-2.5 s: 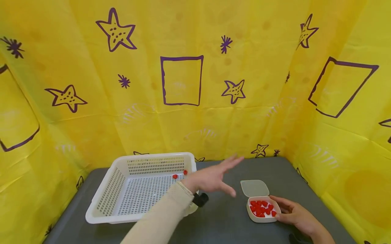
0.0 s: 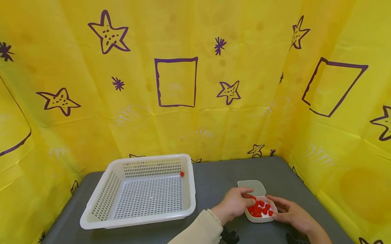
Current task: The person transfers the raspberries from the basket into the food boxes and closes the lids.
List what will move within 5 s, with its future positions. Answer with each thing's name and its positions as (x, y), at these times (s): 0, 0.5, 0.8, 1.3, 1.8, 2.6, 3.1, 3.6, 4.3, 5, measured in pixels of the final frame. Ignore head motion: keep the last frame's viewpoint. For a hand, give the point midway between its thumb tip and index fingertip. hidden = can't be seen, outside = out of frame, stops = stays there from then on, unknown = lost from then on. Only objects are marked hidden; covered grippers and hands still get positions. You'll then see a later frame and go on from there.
red raspberry: (182, 174) (182, 174) (182, 174) (182, 175) (183, 178) (245, 186) hidden hidden hidden hidden
left hand: (254, 199) (194, 153) (179, 170) (181, 176) (180, 179) (243, 187) (256, 206) (240, 196) (157, 180) (200, 180)
right hand: (269, 207) (269, 208) (270, 207) (270, 208) (269, 208) (269, 207) (270, 207) (269, 206) (223, 165) (240, 171)

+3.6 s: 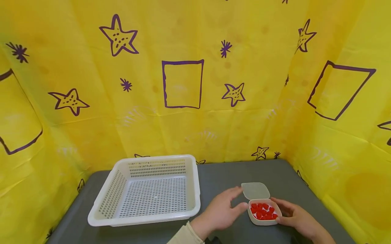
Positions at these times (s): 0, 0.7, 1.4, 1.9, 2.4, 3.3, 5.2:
translucent food box lid: (255, 190) (255, 190) (255, 190) (255, 190) (256, 182) (265, 209) hidden
left hand: (244, 197) (162, 180) (204, 180) (231, 184) (243, 183) (260, 214) unknown
right hand: (273, 209) (227, 166) (244, 172) (265, 188) (265, 183) (274, 216) unknown

